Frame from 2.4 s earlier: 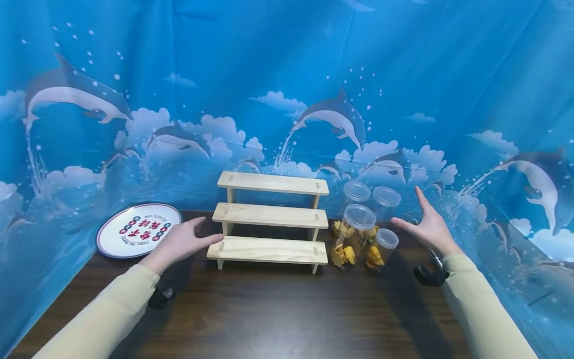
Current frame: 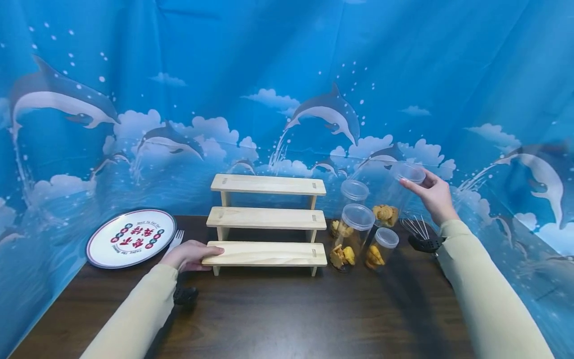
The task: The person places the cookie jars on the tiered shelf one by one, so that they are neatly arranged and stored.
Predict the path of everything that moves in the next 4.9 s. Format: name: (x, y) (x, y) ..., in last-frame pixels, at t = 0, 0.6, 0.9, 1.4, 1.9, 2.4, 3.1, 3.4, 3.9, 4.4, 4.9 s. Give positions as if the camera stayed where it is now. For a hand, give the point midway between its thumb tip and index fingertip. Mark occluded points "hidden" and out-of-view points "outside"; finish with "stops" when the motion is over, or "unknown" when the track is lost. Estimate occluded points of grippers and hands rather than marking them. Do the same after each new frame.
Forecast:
tall clear cookie jar: (396, 195) (402, 172) (394, 160) (357, 145) (312, 142) (275, 148) (262, 151) stops
right hand: (407, 173) (412, 147) (404, 134) (364, 116) (317, 113) (274, 118) (258, 121) (256, 119) (266, 118) (294, 129) (332, 141)

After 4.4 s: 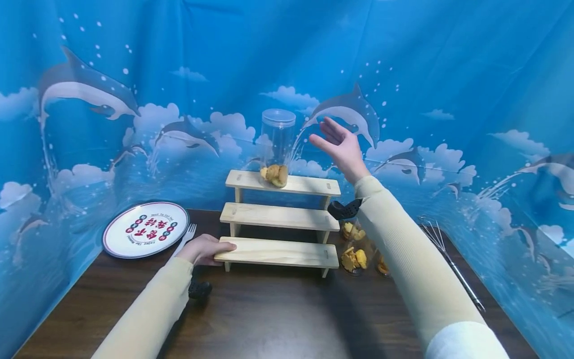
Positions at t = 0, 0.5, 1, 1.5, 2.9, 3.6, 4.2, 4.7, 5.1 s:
tall clear cookie jar: (353, 226) (353, 226) (353, 226) (353, 226) (366, 207) (369, 208) (375, 193) (377, 171) (362, 158)
right hand: (313, 127) (351, 141) (377, 157) (383, 179) (369, 191) (374, 190) (384, 168) (387, 143) (374, 126)

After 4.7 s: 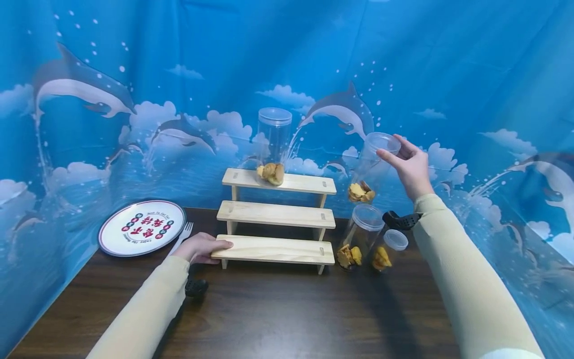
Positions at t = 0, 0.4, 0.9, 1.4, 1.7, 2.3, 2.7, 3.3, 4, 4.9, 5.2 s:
tall clear cookie jar: (371, 169) (357, 156) (334, 150) (321, 153) stops
right hand: (382, 142) (368, 125) (344, 119) (327, 121) (325, 119) (335, 120) (354, 127) (368, 162) (369, 199) (366, 216) (365, 217)

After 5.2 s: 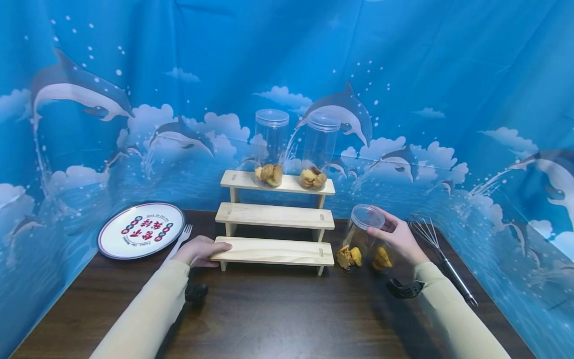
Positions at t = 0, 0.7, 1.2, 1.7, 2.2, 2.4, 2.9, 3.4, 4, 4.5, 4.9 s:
tall clear cookie jar: (359, 237) (359, 237) (361, 234) (365, 226) (363, 218) (360, 213) (340, 207) (311, 200) (285, 195) (275, 190) (271, 186)
right hand: (364, 217) (365, 216) (368, 212) (373, 203) (371, 194) (369, 189) (350, 180) (320, 172) (290, 166) (278, 160) (274, 158)

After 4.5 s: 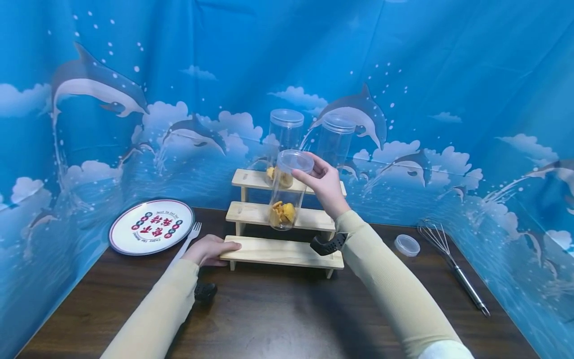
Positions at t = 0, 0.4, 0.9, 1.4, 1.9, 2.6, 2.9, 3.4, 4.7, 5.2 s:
right hand: (293, 161) (288, 158) (284, 156) (285, 155) (301, 164) (338, 190) (358, 205) (389, 224) (406, 244) (405, 243)

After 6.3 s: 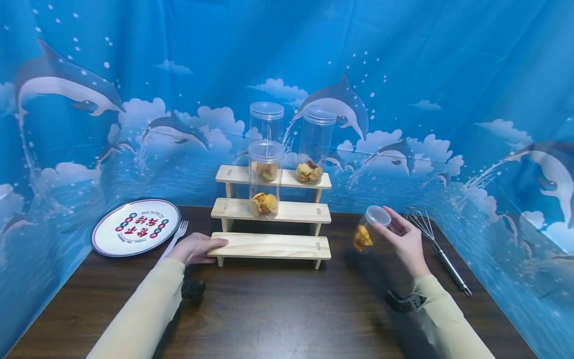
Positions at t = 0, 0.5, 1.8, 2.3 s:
small clear cookie jar: (370, 228) (354, 215) (303, 197) (300, 195)
right hand: (375, 215) (361, 201) (313, 182) (309, 179)

